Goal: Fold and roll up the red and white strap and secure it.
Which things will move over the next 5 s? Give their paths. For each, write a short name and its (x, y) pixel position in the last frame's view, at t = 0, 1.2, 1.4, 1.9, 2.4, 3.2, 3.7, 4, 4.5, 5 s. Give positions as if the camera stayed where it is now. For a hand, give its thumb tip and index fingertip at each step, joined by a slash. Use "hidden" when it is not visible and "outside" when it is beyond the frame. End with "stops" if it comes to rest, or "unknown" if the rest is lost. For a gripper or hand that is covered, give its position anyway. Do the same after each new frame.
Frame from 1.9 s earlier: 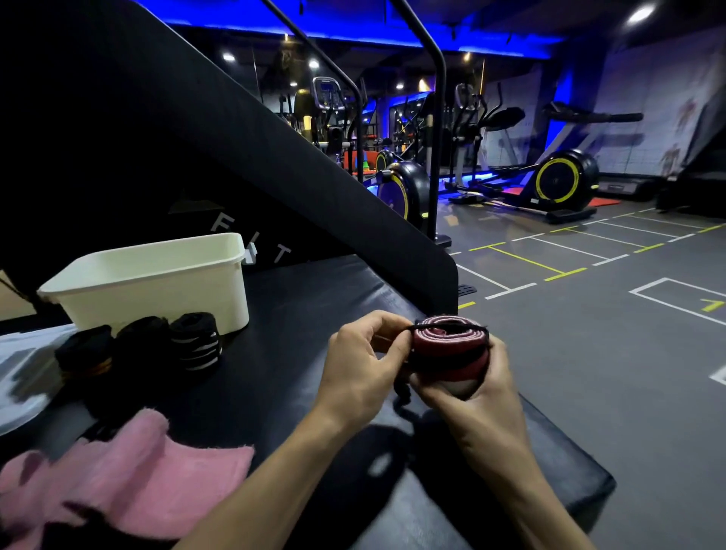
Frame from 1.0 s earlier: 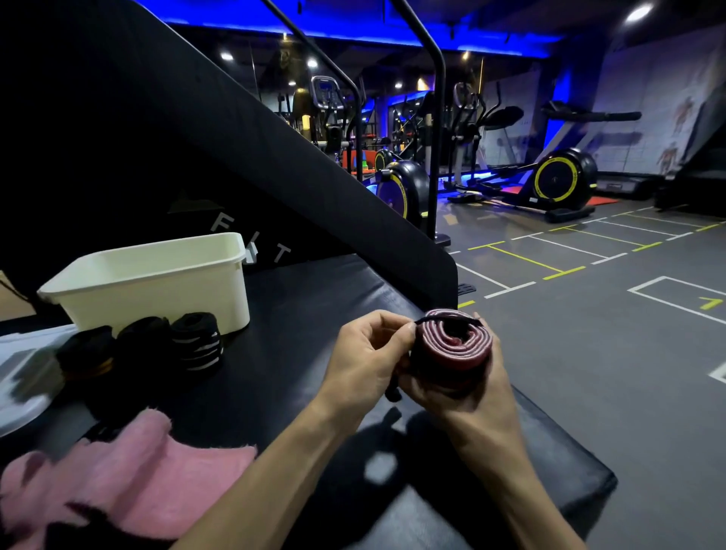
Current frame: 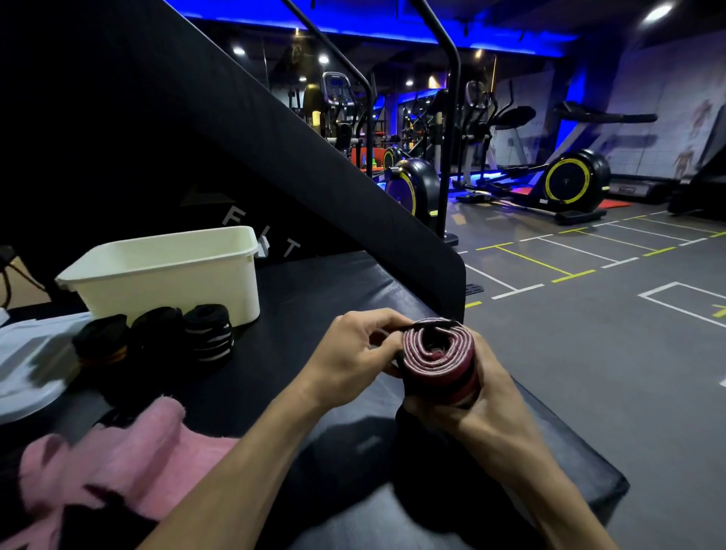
red and white strap: (438, 361) (445, 366) (441, 370) (436, 379) (440, 357) (392, 325) (385, 329) (390, 332) (406, 328) (424, 331)
left hand: (401, 333)/(417, 331) (417, 337)/(426, 332) (408, 338)/(415, 340) (411, 345)/(408, 363) (404, 330)/(425, 314) (413, 341)/(394, 282) (410, 346)/(386, 295) (413, 343)/(381, 306) (390, 290)/(422, 323) (403, 298)/(439, 324)
right hand: (409, 415)/(432, 333) (419, 418)/(436, 340) (410, 426)/(425, 355) (411, 434)/(427, 355) (438, 368)/(423, 340) (453, 353)/(454, 350) (478, 345)/(477, 342) (480, 331)/(472, 342) (445, 337)/(432, 352) (452, 339)/(442, 351)

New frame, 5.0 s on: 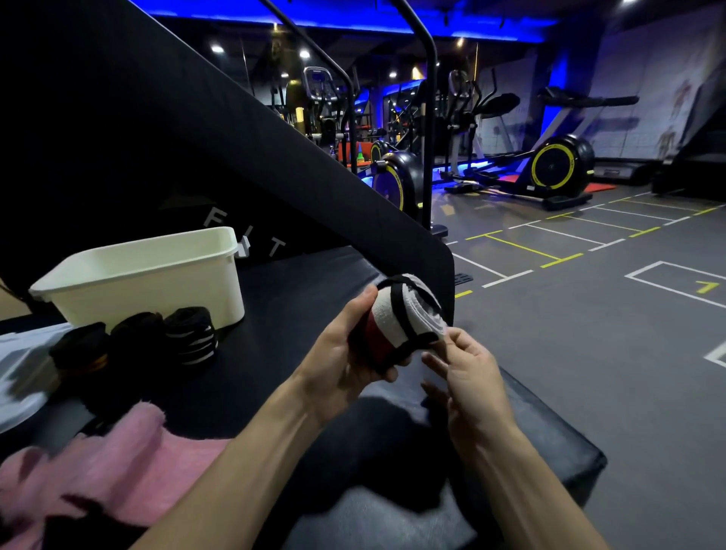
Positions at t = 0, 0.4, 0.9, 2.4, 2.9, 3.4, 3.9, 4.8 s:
red and white strap: (402, 321) (401, 334) (419, 352) (380, 370) (403, 368) (423, 355) (449, 358) (221, 414)
left hand: (378, 290)/(416, 313) (376, 302)/(425, 333) (385, 342)/(396, 307) (366, 344)/(373, 350) (377, 361)/(376, 371) (392, 331)/(391, 346) (429, 372)/(426, 318) (188, 417)/(177, 374)
right hand: (431, 327)/(420, 340) (424, 335)/(402, 328) (446, 318)/(442, 338) (392, 350)/(399, 354) (380, 400)/(397, 355) (421, 338)/(423, 334) (479, 319)/(420, 336) (222, 439)/(226, 367)

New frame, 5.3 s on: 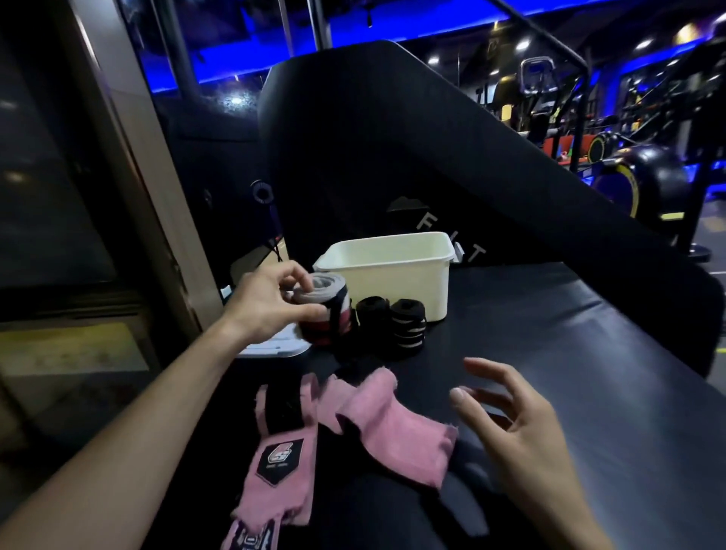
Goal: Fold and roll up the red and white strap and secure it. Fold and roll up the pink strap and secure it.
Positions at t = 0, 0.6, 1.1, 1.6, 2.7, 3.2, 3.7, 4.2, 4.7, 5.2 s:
red and white strap: (323, 307) (310, 343) stops
pink strap: (383, 420) (383, 420) (390, 427) (506, 497) (506, 421) (499, 445) (500, 468) (534, 474) (527, 496) (527, 496)
left hand: (327, 318)/(309, 296) (315, 347)/(297, 336) (363, 408)/(366, 392) (463, 425)/(486, 407) (455, 398)/(505, 430) (488, 453)/(502, 448) (482, 480)/(477, 437) (488, 473)/(494, 448) (281, 396)/(263, 381) (291, 380)/(291, 361)
right hand: (450, 399)/(461, 367) (435, 422)/(440, 399) (438, 442)/(440, 416) (528, 445)/(523, 427) (534, 371)/(536, 303) (538, 336)/(549, 281) (518, 373)/(511, 347) (519, 417)/(494, 406) (311, 445)/(310, 417) (351, 404)/(310, 358)

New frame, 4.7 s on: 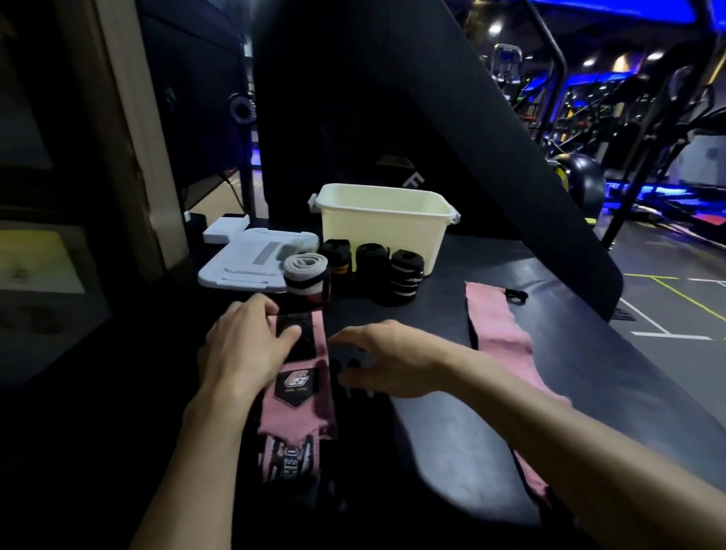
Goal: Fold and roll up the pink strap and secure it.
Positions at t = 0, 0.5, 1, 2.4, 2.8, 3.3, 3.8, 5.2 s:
pink strap: (296, 388) (329, 374) (443, 385) (440, 309) (512, 340) (548, 381) (535, 384) (517, 346)
left hand: (299, 326)/(275, 310) (331, 307)/(327, 289) (444, 320)/(430, 293) (380, 306)/(392, 291) (495, 319)/(504, 305) (535, 366)/(534, 354) (514, 399)/(518, 383) (505, 383)/(503, 350)
right hand: (342, 371)/(333, 347) (387, 335)/(356, 287) (430, 291)/(446, 294) (536, 285)/(523, 269) (591, 277)/(573, 270) (493, 278)/(484, 280) (499, 300)/(522, 298) (503, 288)/(514, 295)

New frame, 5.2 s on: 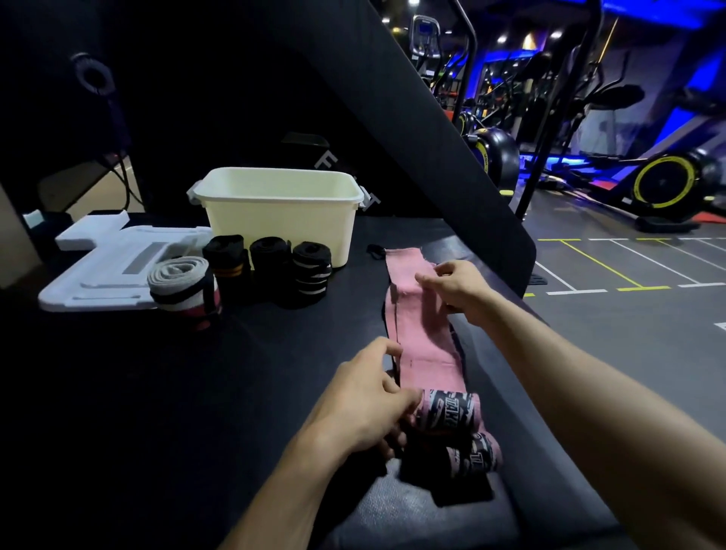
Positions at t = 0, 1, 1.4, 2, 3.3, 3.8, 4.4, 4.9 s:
pink strap: (392, 323) (471, 468) (480, 479) (450, 362) (476, 393) (483, 397) (462, 397) (536, 462)
pink strap: (427, 340) (448, 351) (452, 346) (461, 356) (482, 378) (490, 383) (479, 379) (478, 388)
left hand: (411, 388)/(409, 350) (455, 408)/(427, 391) (442, 406)/(437, 373) (472, 422)/(491, 406) (529, 461)/(542, 447) (542, 490)/(530, 479) (450, 292)/(418, 309) (407, 298)/(412, 305)
right hand: (415, 274)/(427, 280) (477, 503)/(494, 487) (452, 490)/(457, 479) (516, 428)/(519, 411) (566, 446)/(537, 403) (567, 444)/(544, 449) (553, 457)/(556, 485) (552, 486)/(540, 506)

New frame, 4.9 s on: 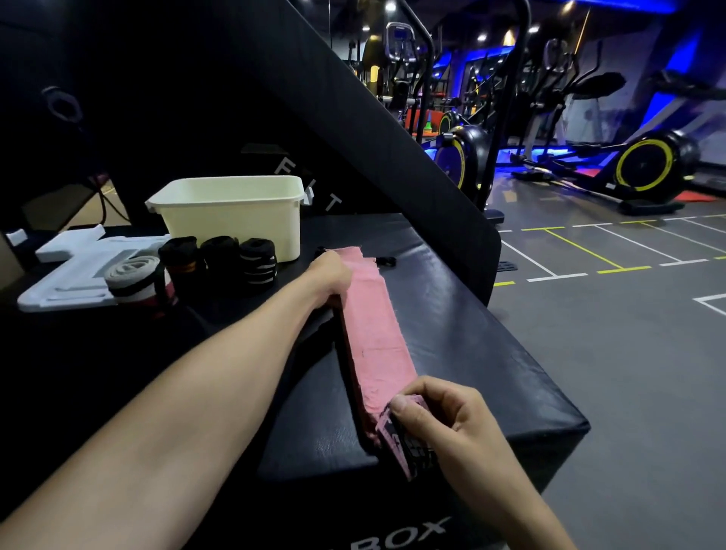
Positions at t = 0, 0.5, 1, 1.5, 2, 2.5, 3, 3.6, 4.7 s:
pink strap: (356, 374) (357, 381) (358, 376) (357, 374) (354, 348) (347, 320) (339, 310) (338, 327) (333, 330)
pink strap: (379, 346) (379, 351) (376, 346) (376, 346) (371, 321) (368, 305) (359, 295) (356, 308) (351, 310)
left hand: (338, 280)/(343, 286) (337, 296)/(335, 290) (344, 287)/(352, 259) (368, 291)/(334, 280) (337, 262)/(336, 267) (362, 258)/(354, 246) (382, 364)/(383, 362) (375, 404)/(375, 390) (378, 413)/(368, 400)
right hand: (391, 401)/(391, 421) (388, 417)/(388, 435) (388, 407)/(389, 427) (388, 408)/(390, 428) (392, 358)/(392, 379) (383, 361)/(381, 370) (396, 386)/(391, 389) (389, 402)/(389, 391) (373, 405)/(392, 406)

